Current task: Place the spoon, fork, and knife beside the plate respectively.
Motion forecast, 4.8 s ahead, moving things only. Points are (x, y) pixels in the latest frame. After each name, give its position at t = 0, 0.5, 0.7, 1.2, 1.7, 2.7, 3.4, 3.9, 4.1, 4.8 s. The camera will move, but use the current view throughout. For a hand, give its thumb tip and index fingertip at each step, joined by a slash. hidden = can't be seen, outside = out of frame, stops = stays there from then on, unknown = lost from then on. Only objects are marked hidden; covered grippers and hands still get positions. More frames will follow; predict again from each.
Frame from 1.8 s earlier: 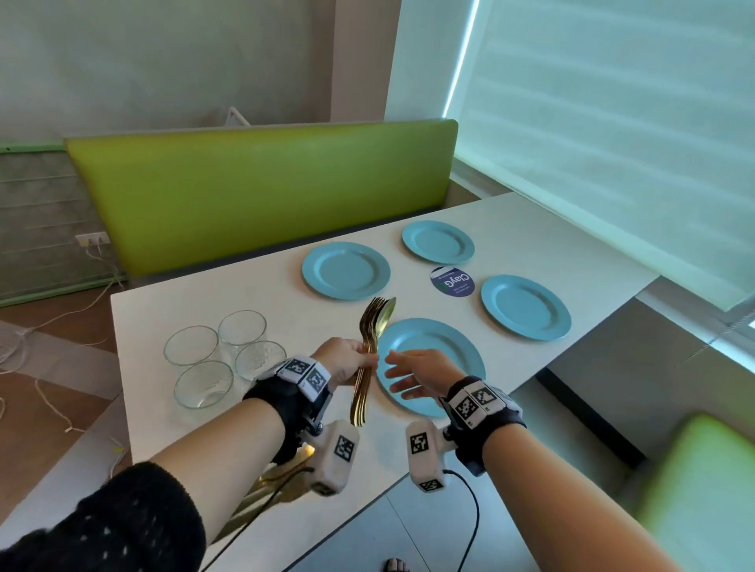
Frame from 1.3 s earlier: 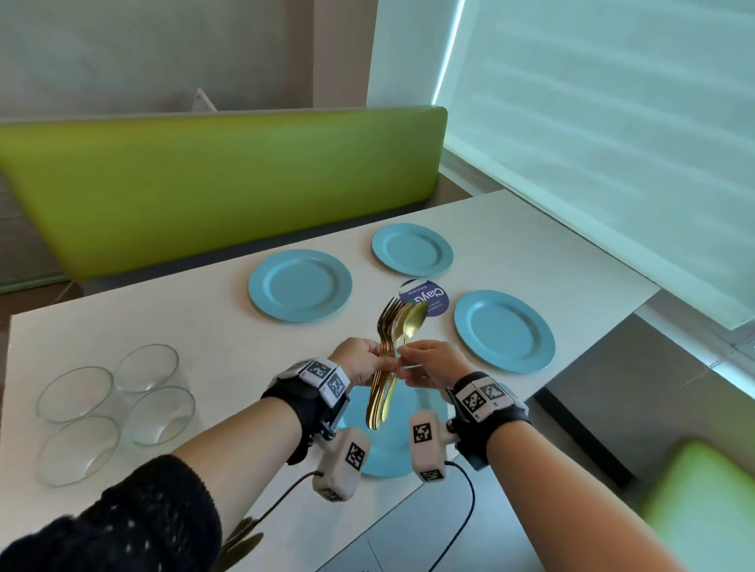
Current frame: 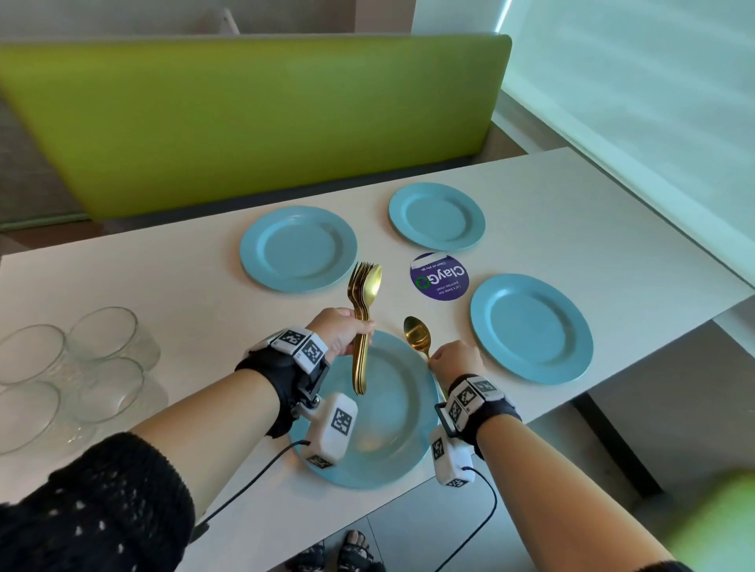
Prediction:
gold spoon: hidden hidden hidden hidden (474, 282) (576, 301) (570, 297) (565, 287) stops
bunch of gold forks and spoons: (361, 326) (362, 321) (364, 321) (391, 313) (461, 292) (471, 250) (476, 256) (472, 259) (461, 264) (406, 259)
left hand: (374, 327)/(372, 326) (375, 324)/(370, 322) (373, 329)/(374, 325) (401, 322)/(398, 315) (468, 302)/(470, 296) (477, 258)/(479, 252) (480, 264)/(485, 257) (481, 267)/(480, 261) (471, 276)/(471, 271) (412, 281)/(413, 278)
right hand: (440, 359)/(435, 364) (436, 361)/(430, 364) (435, 362)/(431, 365) (426, 310)/(429, 325) (473, 285)/(473, 289) (578, 292)/(576, 299) (569, 296)/(567, 301) (506, 255)/(500, 251) (473, 262)/(463, 263) (423, 273)/(413, 275)

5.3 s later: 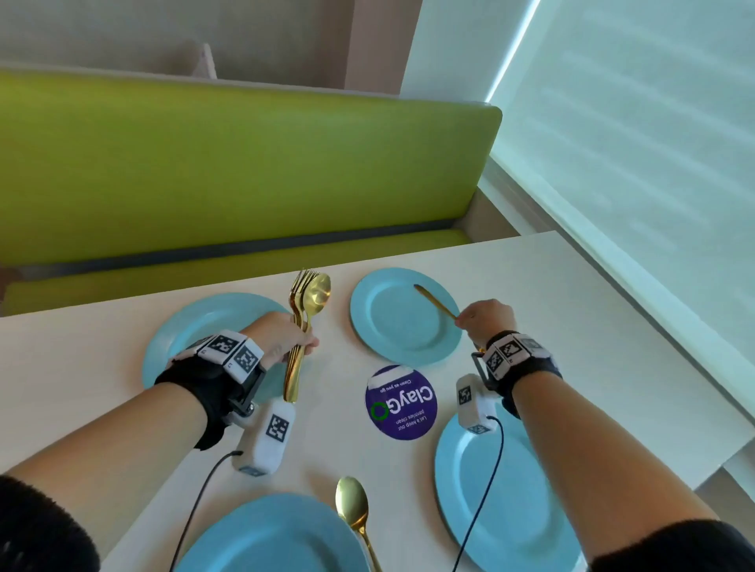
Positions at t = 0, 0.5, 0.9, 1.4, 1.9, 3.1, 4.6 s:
gold spoon: (454, 317) (463, 300) (453, 296) (449, 294) (457, 304) stops
gold spoon: hidden hidden hidden hidden (353, 326) (253, 354) (270, 330)
bunch of gold forks and spoons: (300, 334) (322, 318) (339, 313) (341, 317) (333, 343) (161, 348) (212, 338)
left hand: (314, 338)/(312, 338) (330, 326)/(333, 320) (347, 325)/(350, 318) (343, 325)/(354, 317) (338, 346)/(346, 343) (175, 346)/(177, 346) (214, 350)/(225, 336)
right hand: (458, 320)/(458, 322) (470, 311)/(472, 317) (458, 306)/(458, 311) (456, 299)/(457, 303) (368, 315)/(366, 311) (316, 341)/(317, 345) (308, 331)/(317, 337)

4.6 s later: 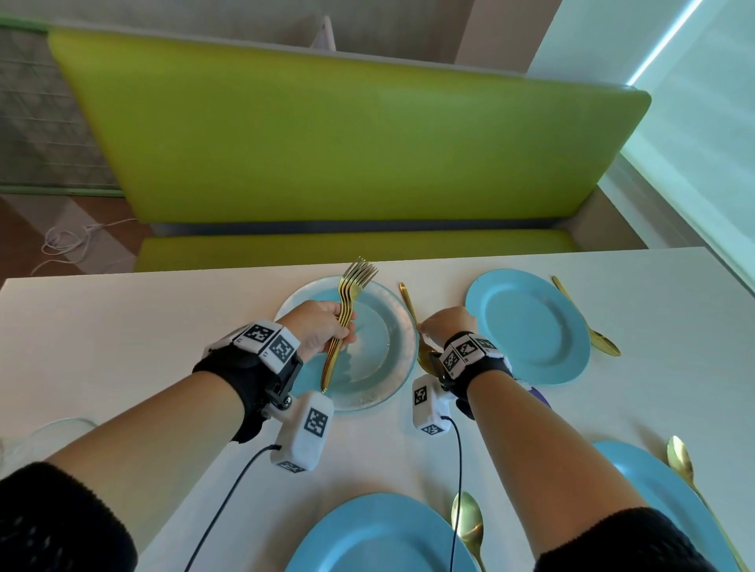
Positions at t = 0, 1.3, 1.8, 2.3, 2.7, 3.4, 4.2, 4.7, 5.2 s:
gold fork: hidden (453, 326) (455, 319) (456, 309) (454, 303) (463, 320) stops
gold fork: hidden hidden hidden hidden hidden (353, 331) (219, 401) (251, 369) (241, 358)
bunch of gold forks and spoons: (342, 323) (350, 306) (354, 309) (357, 311) (352, 314) (335, 334) (190, 364) (137, 320) (144, 318)
left hand: (341, 335)/(355, 323) (359, 308)/(364, 305) (361, 309)/(368, 306) (365, 312)/(371, 308) (360, 314)/(364, 307) (351, 343)/(351, 336) (197, 358)/(208, 365) (141, 308)/(154, 313) (149, 305)/(160, 307)
right hand: (421, 326)/(429, 333) (457, 331)/(467, 337) (475, 324)/(472, 328) (465, 311)/(467, 310) (468, 309)/(467, 311) (365, 327)/(359, 312) (252, 405)/(251, 399) (255, 367)/(271, 363) (249, 366)/(250, 367)

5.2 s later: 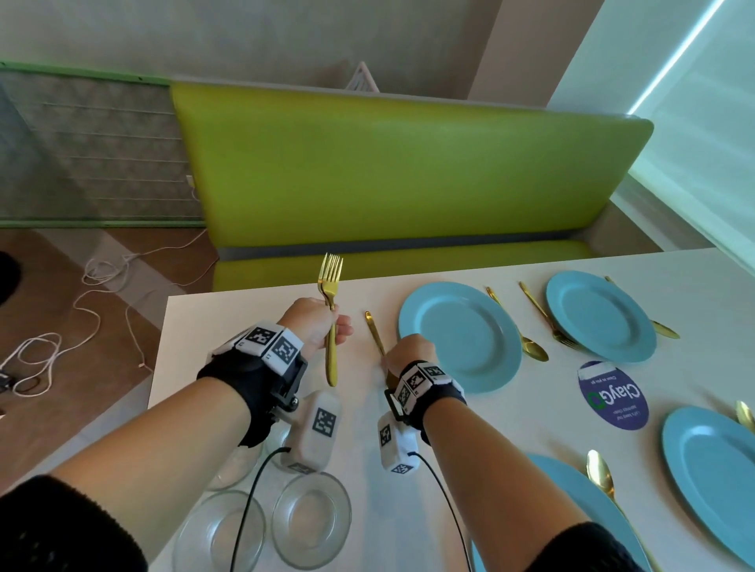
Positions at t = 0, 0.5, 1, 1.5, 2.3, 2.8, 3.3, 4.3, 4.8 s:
gold fork: (383, 354) (393, 337) stops
gold fork: hidden hidden hidden (538, 382) (688, 524) (683, 511) (690, 510) (696, 530) (696, 530)
bunch of gold forks and spoons: (330, 318) (334, 318) (373, 323) (525, 379) hidden hidden hidden hidden hidden
left hand: (335, 307)/(342, 309) (337, 310)/(345, 306) (378, 318)/(386, 321) (533, 373)/(534, 366) (598, 442)/(609, 446) (611, 443)/(622, 446) (612, 455)/(620, 457) (492, 570)/outside outside
right hand: (391, 360)/(392, 361) (392, 343)/(414, 336) (395, 318)/(403, 325) (523, 392)/(534, 399) (688, 526)/(677, 518) (683, 520)/(691, 516) (683, 509)/(695, 507) outside outside

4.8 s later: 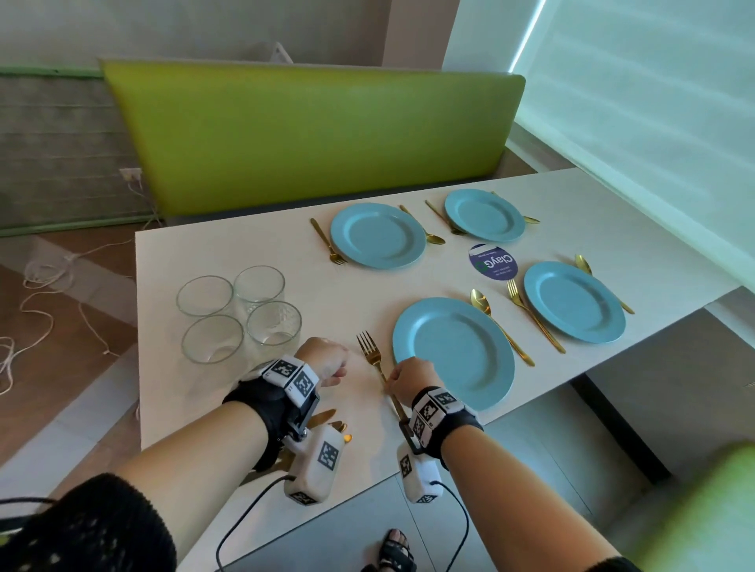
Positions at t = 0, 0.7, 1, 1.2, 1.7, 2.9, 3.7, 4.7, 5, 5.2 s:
bunch of gold knives: (301, 436) (301, 436) (301, 436) (301, 436) (301, 436) (317, 396) (385, 327) (444, 271) (452, 268) (452, 268)
gold knife: hidden hidden hidden hidden hidden hidden (406, 329) (486, 348) (481, 348) (480, 348)
left hand: (344, 355)/(351, 350) (340, 368)/(342, 369) (329, 375)/(330, 377) (311, 387)/(304, 387) (261, 476)/(259, 430) (306, 421)/(302, 435) (392, 337)/(395, 341) (460, 274)/(467, 272) (468, 272)/(477, 269) (469, 272)/(478, 268)
right hand: (383, 387)/(388, 385) (396, 373)/(407, 370) (398, 372)/(412, 367) (396, 370)/(410, 367) (368, 384)/(385, 380) (352, 417)/(361, 425) (405, 330)/(408, 338) (523, 316)/(521, 319) stops

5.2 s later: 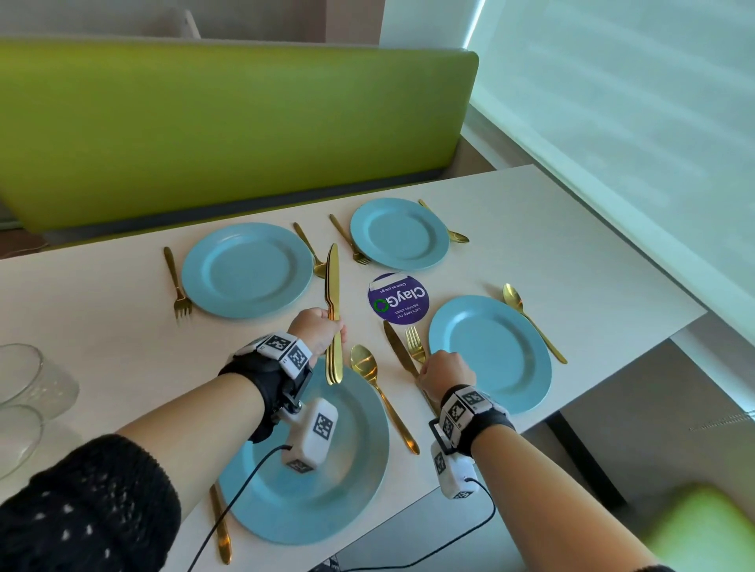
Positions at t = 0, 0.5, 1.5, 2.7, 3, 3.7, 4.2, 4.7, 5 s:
bunch of gold knives: (333, 315) (317, 321) (253, 300) (230, 259) (230, 261) (229, 266) hidden hidden hidden
gold knife: (416, 375) (425, 372) (443, 410) stops
gold knife: hidden hidden (279, 315) (332, 238) (332, 236) (323, 241) stops
gold knife: hidden hidden hidden hidden hidden hidden (144, 333) (116, 317) (147, 296)
gold knife: hidden hidden hidden hidden hidden hidden (134, 306) (55, 285) (38, 257)
left hand: (341, 328)/(347, 326) (323, 334)/(327, 335) (256, 299)/(257, 308) (229, 254)/(235, 251) (229, 255)/(236, 253) (228, 263)/(233, 263) (156, 334)/(159, 331) (56, 285)/(79, 291) (43, 256)/(62, 260)
right hand: (426, 374)/(425, 373) (428, 374)/(429, 373) (288, 315)/(284, 315) (346, 244)/(347, 249) (345, 243)/(347, 246) (319, 236)/(324, 234) (156, 339)/(158, 342) (120, 315)/(129, 317) (147, 293)/(159, 296)

